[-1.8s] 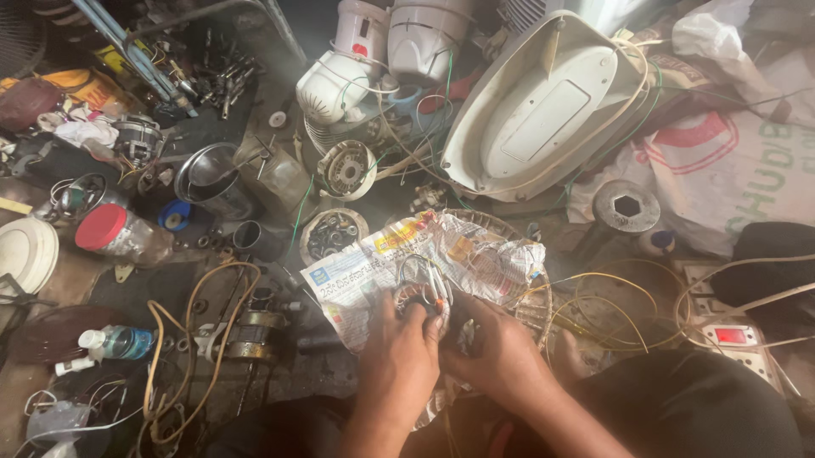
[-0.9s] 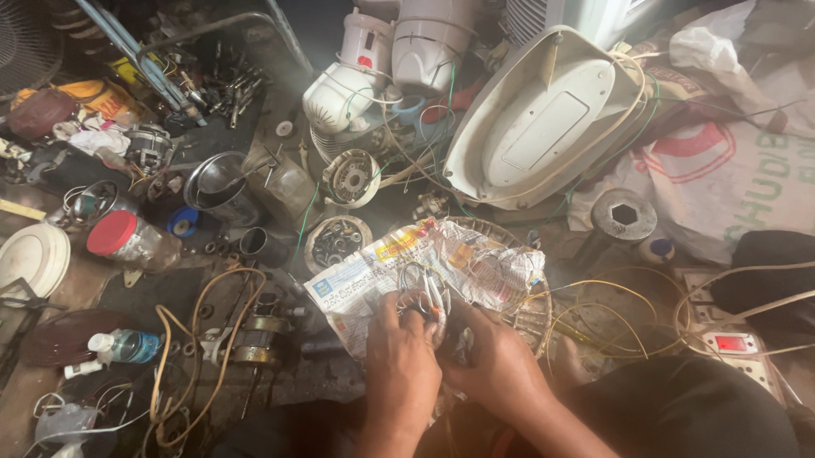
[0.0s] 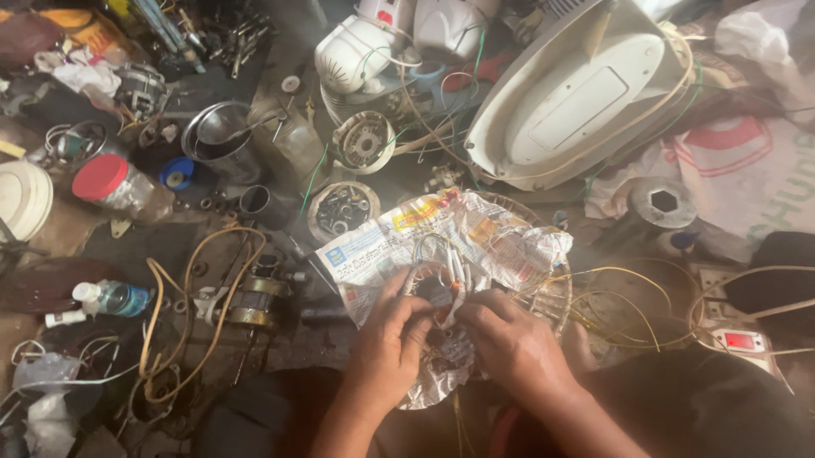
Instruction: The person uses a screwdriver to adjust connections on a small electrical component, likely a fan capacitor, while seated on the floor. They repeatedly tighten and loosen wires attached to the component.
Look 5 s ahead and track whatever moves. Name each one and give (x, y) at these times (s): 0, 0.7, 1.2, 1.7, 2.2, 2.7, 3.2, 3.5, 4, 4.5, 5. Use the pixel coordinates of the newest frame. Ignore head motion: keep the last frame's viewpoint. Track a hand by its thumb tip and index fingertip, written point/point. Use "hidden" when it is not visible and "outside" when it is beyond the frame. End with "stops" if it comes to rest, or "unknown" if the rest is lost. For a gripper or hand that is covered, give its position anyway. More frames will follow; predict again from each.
small motor stator with copper windings and wires: (434, 294) (439, 299) (439, 299) (436, 298) (440, 295) (440, 295) (416, 287) (411, 289) (436, 299) stops
left hand: (430, 317)/(428, 308) (430, 327)/(425, 312) (442, 327)/(430, 311) (436, 325)/(431, 315) (462, 329)/(439, 301) (458, 324)/(443, 308) (382, 281)/(382, 274) (377, 280)/(378, 274) (441, 334)/(430, 318) (445, 341)/(443, 324) (445, 337)/(435, 326)
right hand: (474, 336)/(460, 313) (476, 326)/(484, 312) (473, 329)/(481, 314) (469, 329)/(478, 306) (469, 326)/(477, 303) (469, 325)/(473, 302) (467, 328)/(472, 293) (467, 327)/(473, 292) (467, 326)/(468, 303) stops

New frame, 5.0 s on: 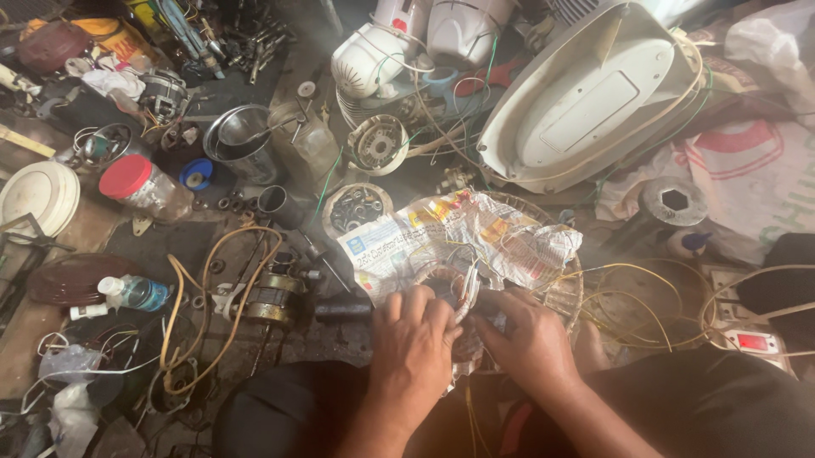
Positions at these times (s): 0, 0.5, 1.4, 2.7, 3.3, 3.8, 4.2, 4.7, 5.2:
left hand: (458, 329)/(448, 318) (455, 338)/(455, 318) (448, 334)/(460, 313) (445, 335)/(458, 320) (458, 326)/(449, 307) (461, 305)/(450, 305) (461, 298)/(448, 300) (455, 300)/(448, 298) (449, 297)/(445, 294)
right hand: (476, 321)/(482, 295) (475, 323)/(481, 300) (474, 321)/(479, 295) (482, 294)/(476, 299) (485, 297)/(485, 298) (499, 293)/(491, 285) (480, 326)/(483, 309) (472, 319)/(479, 304) (472, 322)/(479, 304)

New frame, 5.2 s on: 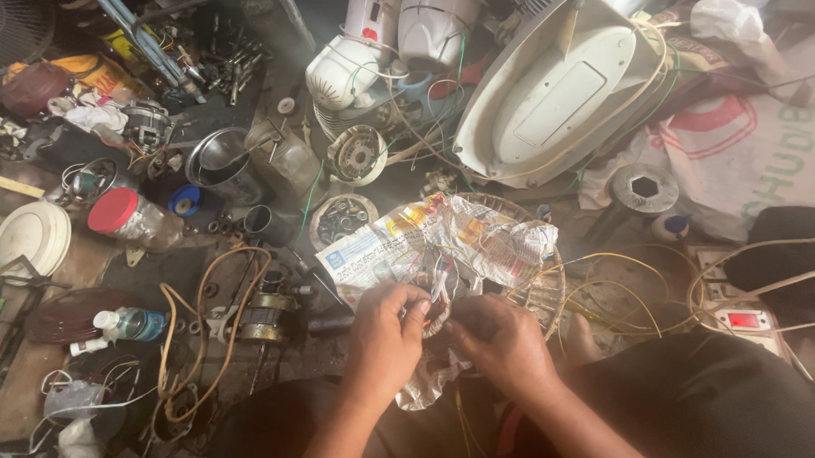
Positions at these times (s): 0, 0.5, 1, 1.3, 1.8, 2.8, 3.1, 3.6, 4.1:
left hand: (426, 304)/(421, 302) (430, 344)/(436, 321) (433, 345)/(423, 331) (428, 350)/(419, 339) (427, 346)/(429, 329) (429, 347)/(425, 332) (434, 345)/(436, 328) (436, 335)/(426, 324) (438, 336)/(429, 332)
right hand: (451, 327)/(458, 308) (447, 333)/(453, 304) (449, 324)/(458, 304) (438, 340)/(456, 306) (449, 324)/(456, 307) stops

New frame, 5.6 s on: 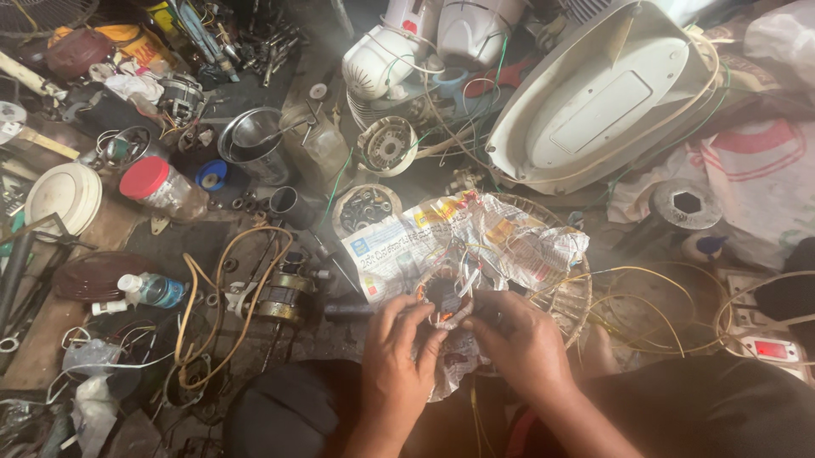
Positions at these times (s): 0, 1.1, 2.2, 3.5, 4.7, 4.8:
small motor stator with copper windings and wires: (446, 299) (477, 291) (429, 307) (444, 299) (444, 297) (450, 291)
left hand: (441, 330)/(428, 307) (460, 338)/(452, 305) (409, 322)/(407, 309) (430, 312)/(433, 315) (431, 301)/(433, 301) (435, 298)/(435, 298)
right hand: (470, 323)/(479, 293) (507, 311)/(507, 295) (463, 327)/(460, 303) (454, 329)/(476, 270) (604, 311)/(608, 301) (644, 327)/(652, 321)

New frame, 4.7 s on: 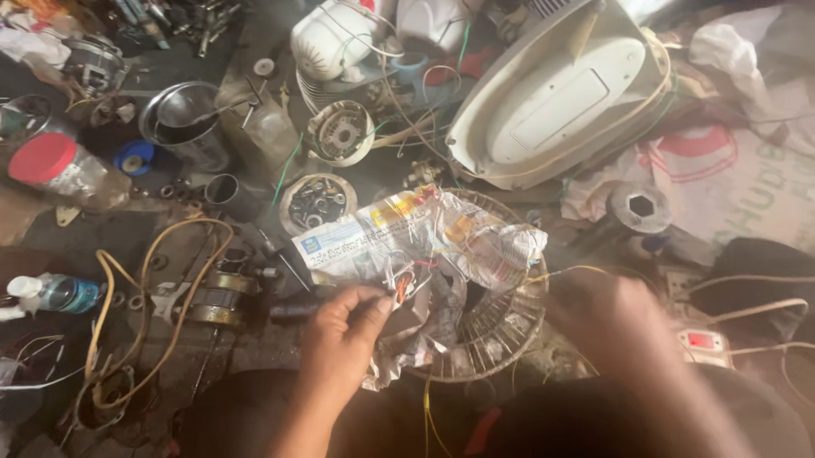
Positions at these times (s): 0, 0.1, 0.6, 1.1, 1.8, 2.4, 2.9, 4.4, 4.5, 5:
yellow-handled screwdriver: (564, 313) (564, 313) hidden hidden (559, 269) (488, 245) (482, 252) (492, 328) (487, 335) (487, 340)
right hand: (556, 309)/(560, 297) (590, 320)/(597, 314) (528, 317)/(529, 298) (531, 305)/(542, 290) (565, 270)/(545, 260) (462, 265)/(448, 271) (458, 267)/(449, 265) (437, 320)/(444, 309) (432, 326)/(437, 314) (430, 320)/(436, 310)

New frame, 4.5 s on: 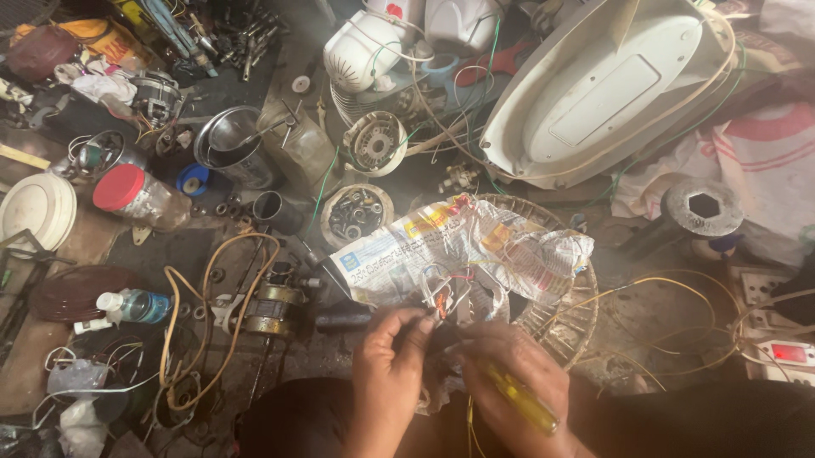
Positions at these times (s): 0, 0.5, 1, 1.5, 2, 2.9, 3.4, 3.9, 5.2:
yellow-handled screwdriver: (507, 385) (505, 393) (503, 400) (501, 395) (499, 399) (484, 311) (485, 314) (505, 304) (500, 306)
left hand: (429, 320)/(428, 321) (430, 321)/(431, 322) (428, 321)/(429, 322) (429, 321)/(432, 322) (426, 323)/(429, 323) (432, 309)/(433, 313) (422, 302)/(428, 319) (430, 349)/(450, 306) (435, 345)/(436, 329)
right hand: (463, 353)/(467, 342) (461, 347)/(465, 338) (461, 352)/(460, 345) (461, 344)/(463, 333) (456, 350)/(457, 343) (462, 337)/(485, 328) (462, 339)/(479, 323) (469, 332)/(488, 315) (464, 332)/(494, 330)

